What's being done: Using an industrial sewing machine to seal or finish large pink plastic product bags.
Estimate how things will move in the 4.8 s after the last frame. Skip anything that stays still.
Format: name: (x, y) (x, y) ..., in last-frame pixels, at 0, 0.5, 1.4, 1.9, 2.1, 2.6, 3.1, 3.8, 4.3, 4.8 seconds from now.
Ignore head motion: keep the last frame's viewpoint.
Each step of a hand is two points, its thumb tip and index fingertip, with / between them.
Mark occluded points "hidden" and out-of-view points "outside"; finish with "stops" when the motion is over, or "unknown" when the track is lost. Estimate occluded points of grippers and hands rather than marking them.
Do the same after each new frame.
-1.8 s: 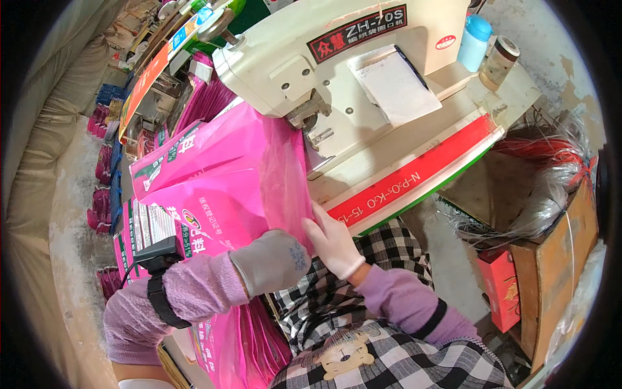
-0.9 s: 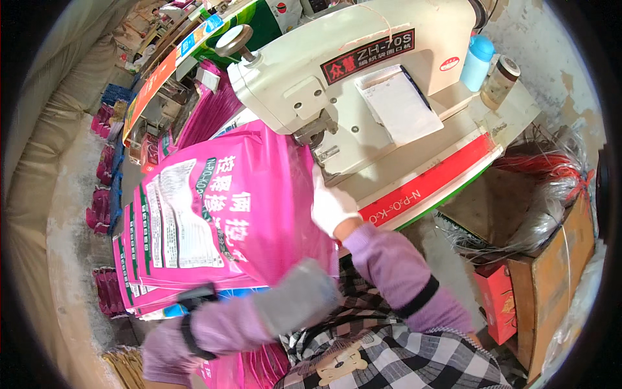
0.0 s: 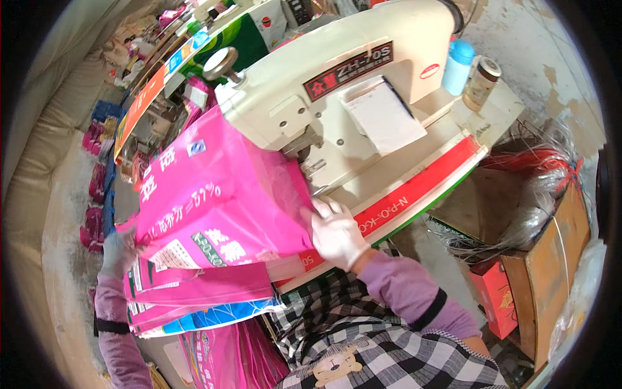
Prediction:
pink plastic fertilizer bag: (222, 199) (204, 197) (212, 237) (214, 205) (202, 205) (187, 261) (203, 377) (215, 361) stops
pink plastic fertilizer bag: (204, 282) (204, 282) (204, 282) (204, 282) (204, 282) (204, 282) (204, 282) (174, 245) (170, 250) (167, 247)
left hand: (153, 251)/(142, 216) (87, 251)/(84, 239) (325, 219)/(312, 196) (186, 272)/(187, 252) (159, 280)/(157, 268) (242, 321)/(255, 318) outside (286, 271)/(263, 255) (260, 245)/(260, 244) (276, 251)/(276, 241)
right hand: (317, 224)/(311, 205) (290, 268)/(285, 264) (341, 279)/(347, 281) (291, 253)/(302, 249) (252, 253)/(259, 251) (253, 194)/(247, 184) (235, 321)/(230, 319) (286, 338)/(282, 335) (255, 233)/(277, 231) (266, 236)/(271, 237)

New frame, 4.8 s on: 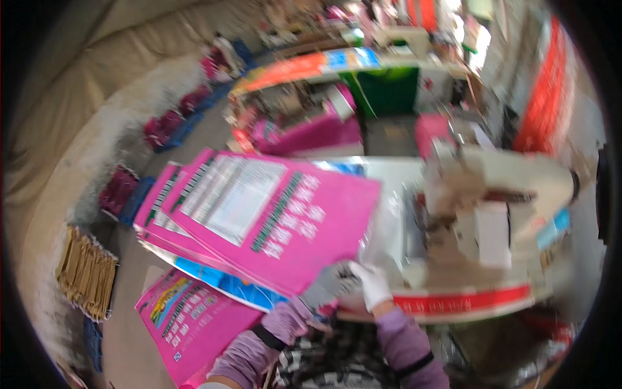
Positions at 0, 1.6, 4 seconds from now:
pink plastic fertilizer bag: (272, 214) (247, 213) (345, 256)
left hand: (352, 280)/(357, 273) (313, 267)/(317, 255) (399, 196)/(405, 198)
right hand: (352, 264)/(350, 266) (327, 271)/(327, 261) (410, 313)/(404, 313)

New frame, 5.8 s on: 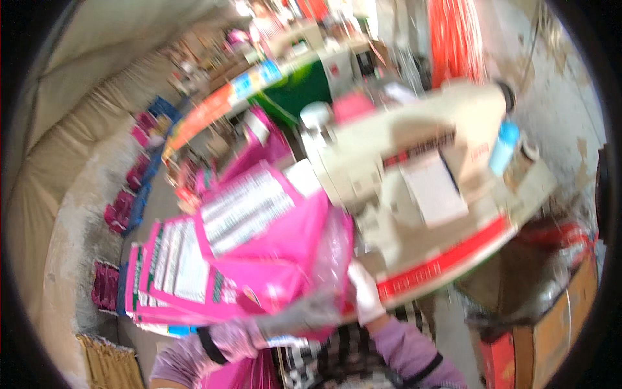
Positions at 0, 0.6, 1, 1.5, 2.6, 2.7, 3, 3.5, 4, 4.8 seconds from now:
pink plastic fertilizer bag: (277, 238) (277, 256) (295, 255) (275, 230) (276, 226) (275, 226) (270, 264) (266, 278) (276, 242) (201, 267)
left hand: (325, 326)/(336, 309) (330, 340)/(334, 331) (300, 262)/(305, 253) (317, 317)/(301, 304) (149, 251)/(150, 237) (152, 259)/(151, 244) (314, 268)/(314, 244) (345, 245)/(340, 226) (207, 280)/(200, 266) (148, 310)/(154, 305)
right hand: (343, 270)/(334, 262) (345, 306)/(346, 291) (356, 305)/(358, 275) (351, 267)/(355, 236) (326, 294)/(321, 275) (322, 293)/(318, 275) (332, 335)/(339, 332) (348, 327)/(360, 331) (349, 297)/(354, 290) (295, 347)/(292, 344)

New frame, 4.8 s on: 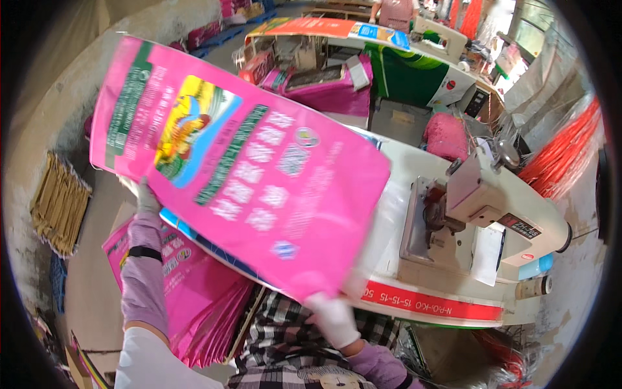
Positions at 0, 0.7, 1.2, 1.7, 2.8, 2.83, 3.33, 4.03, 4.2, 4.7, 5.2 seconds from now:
pink plastic fertilizer bag: (243, 165) (196, 223) (140, 288) (167, 277) stops
left hand: (138, 172)/(146, 169) (202, 308)/(210, 310) (147, 363)/(146, 356) (140, 300)/(117, 283) (132, 296)/(124, 243) (138, 303)/(130, 249) (339, 286)/(333, 265) (328, 243)/(328, 244) (308, 230)/(312, 235) (305, 252)/(307, 241) (283, 265)/(275, 263)
right hand: (306, 313)/(301, 307) (312, 197)/(300, 191) (225, 280)/(224, 273) unknown

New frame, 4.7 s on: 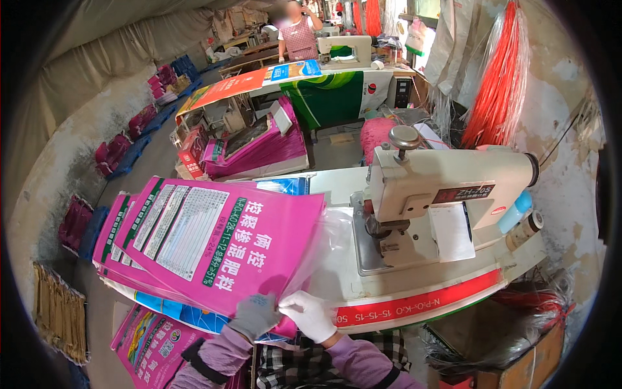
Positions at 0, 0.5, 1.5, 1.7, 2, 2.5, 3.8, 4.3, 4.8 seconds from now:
pink plastic fertilizer bag: (224, 243) (215, 243) (196, 272) (213, 266) (267, 264) (290, 258) (282, 240) (283, 225) (241, 231)
left hand: (275, 300)/(273, 289) (252, 317)/(247, 317) (194, 364)/(189, 351) (206, 181)/(211, 164) (329, 220)/(337, 216) (352, 232)/(350, 236) (334, 353)/(331, 346) (316, 319)/(315, 311) (365, 316)/(350, 308)
right hand: (279, 311)/(281, 305) (269, 324)/(271, 319) (266, 288)/(258, 277) (261, 324)/(260, 307) (375, 322)/(371, 318) (381, 337)/(381, 325) (358, 336)/(367, 310) (351, 320)/(364, 289) (344, 293)/(353, 269)

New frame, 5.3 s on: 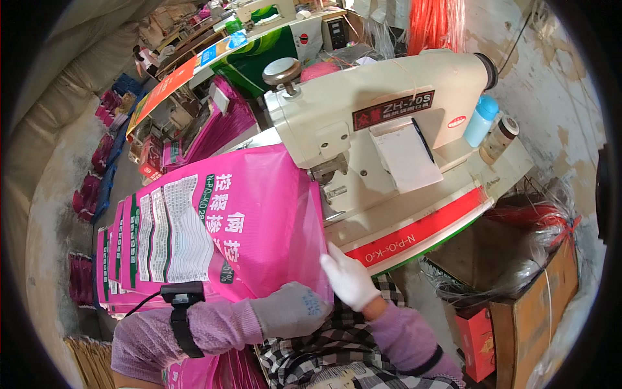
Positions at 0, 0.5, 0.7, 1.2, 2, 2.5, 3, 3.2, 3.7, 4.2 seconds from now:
pink plastic fertilizer bag: (228, 229) (233, 234) (235, 215) (208, 191) (210, 244) (224, 214) (188, 251) (195, 259) (179, 288) (176, 299)
left hand: (321, 320)/(317, 312) (315, 297)/(308, 279) (211, 252)/(211, 182) (74, 191)/(75, 180) (317, 220)/(311, 197) (169, 283)/(162, 264) (124, 296)/(122, 282) (164, 259)/(152, 239) (214, 225)/(211, 213) (222, 252)/(207, 245)
right hand: (327, 261)/(333, 247) (318, 221)/(322, 210) (319, 232)/(323, 222) (295, 265)/(289, 256) (320, 319)/(325, 322) (319, 273)/(330, 279) (232, 277)/(237, 267) (261, 227)/(261, 215) (266, 259)/(269, 254) (249, 273)/(236, 265)

